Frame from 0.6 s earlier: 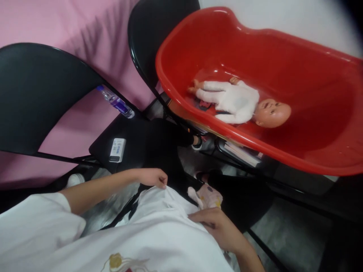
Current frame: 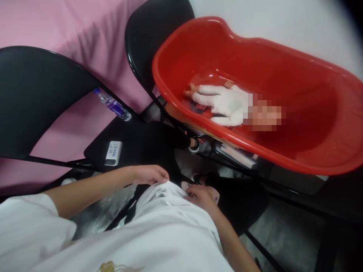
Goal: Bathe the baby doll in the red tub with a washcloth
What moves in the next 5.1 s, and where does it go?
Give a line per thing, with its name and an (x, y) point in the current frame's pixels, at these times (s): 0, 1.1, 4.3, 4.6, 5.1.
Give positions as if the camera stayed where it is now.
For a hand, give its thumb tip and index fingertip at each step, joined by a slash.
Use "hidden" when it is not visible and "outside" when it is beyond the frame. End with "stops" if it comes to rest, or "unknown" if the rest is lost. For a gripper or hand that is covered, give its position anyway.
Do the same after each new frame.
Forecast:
white patterned washcloth: (211, 193) (211, 193) (219, 191) (228, 193) (229, 184)
left hand: (168, 184)/(167, 184) (184, 175)/(183, 179) (214, 201)/(225, 196) (219, 180)/(217, 171) (230, 197)/(223, 181)

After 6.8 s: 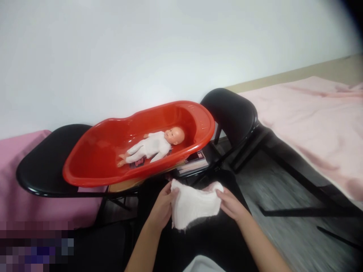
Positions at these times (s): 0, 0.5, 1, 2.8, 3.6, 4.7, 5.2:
white patterned washcloth: (195, 204) (198, 194) (194, 196) (215, 198) (201, 188) (199, 195) (199, 196)
left hand: (180, 188)/(182, 181) (178, 193)/(174, 194) (173, 183)/(173, 180) (200, 200)/(196, 180) (190, 185)/(193, 190) (191, 193)/(193, 192) (191, 192)/(194, 186)
right hand: (216, 190)/(209, 189) (214, 194)/(212, 192) (216, 181)/(212, 178) (214, 180)/(207, 184) (222, 192)/(204, 177) (203, 191)/(202, 189) (203, 189)/(203, 186)

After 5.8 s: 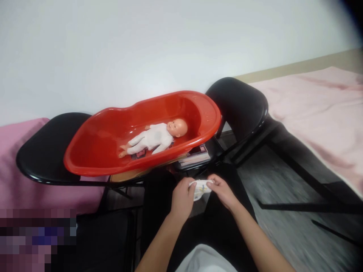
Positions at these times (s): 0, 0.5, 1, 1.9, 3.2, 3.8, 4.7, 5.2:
white patterned washcloth: (201, 189) (198, 189) (205, 182) (203, 204) (202, 193) (207, 184) (205, 184) (205, 186)
left hand: (194, 183)/(196, 184) (187, 178)/(183, 169) (201, 185)/(202, 179) (193, 194)/(198, 197) (191, 185)/(195, 178) (200, 189)/(195, 183) (194, 185)/(192, 188) (195, 183)/(190, 174)
right hand: (207, 183)/(208, 183) (205, 187)/(198, 188) (215, 187)/(209, 173) (205, 198)/(206, 198) (205, 189)/(202, 183) (211, 179)/(211, 176) (210, 178)/(207, 172) (212, 181)/(205, 175)

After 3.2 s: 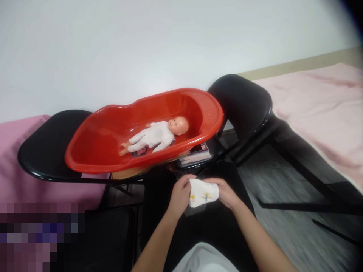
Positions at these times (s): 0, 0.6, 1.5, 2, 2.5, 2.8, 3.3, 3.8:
white patterned washcloth: (203, 192) (208, 183) (206, 183) (205, 185) (201, 189) (200, 190) (199, 188) (205, 190)
left hand: (192, 184)/(196, 177) (201, 187)/(195, 182) (195, 184)/(193, 187) (196, 181)/(191, 173) (192, 173)/(193, 180) (190, 173)/(191, 179) (187, 173)/(189, 178) (196, 178)/(195, 182)
right hand: (205, 187)/(203, 181) (212, 177)/(212, 175) (211, 177)/(208, 170) (213, 179)/(206, 173) (204, 188)/(199, 177) (204, 196)/(197, 179) (211, 178)/(202, 180) (209, 181)/(208, 176)

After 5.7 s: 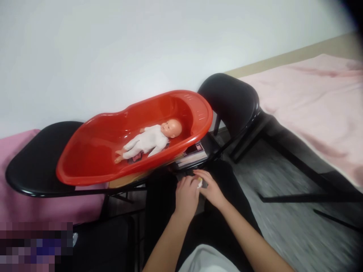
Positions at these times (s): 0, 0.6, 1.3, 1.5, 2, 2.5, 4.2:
white patterned washcloth: (201, 184) (196, 194) (201, 186) (197, 183) (198, 180) (199, 177) (212, 182)
left hand: (198, 185)/(201, 183) (195, 191)/(195, 194) (194, 188)/(193, 190) (187, 182)/(188, 185) (190, 186)/(188, 181) (203, 178)/(198, 163) (207, 176)/(202, 161)
right hand: (196, 185)/(195, 173) (193, 192)/(192, 199) (207, 172)/(202, 170) (214, 168)/(198, 171) (200, 175)/(195, 172) (203, 174)/(193, 174) (213, 167)/(198, 164)

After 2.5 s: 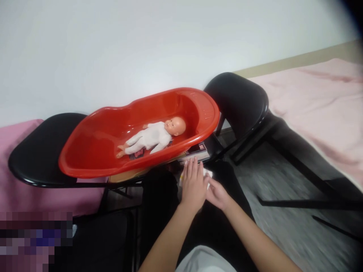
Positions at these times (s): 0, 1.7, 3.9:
white patterned washcloth: (203, 176) (216, 182) hidden
right hand: (207, 173)/(197, 173) (217, 167)/(202, 163) unknown

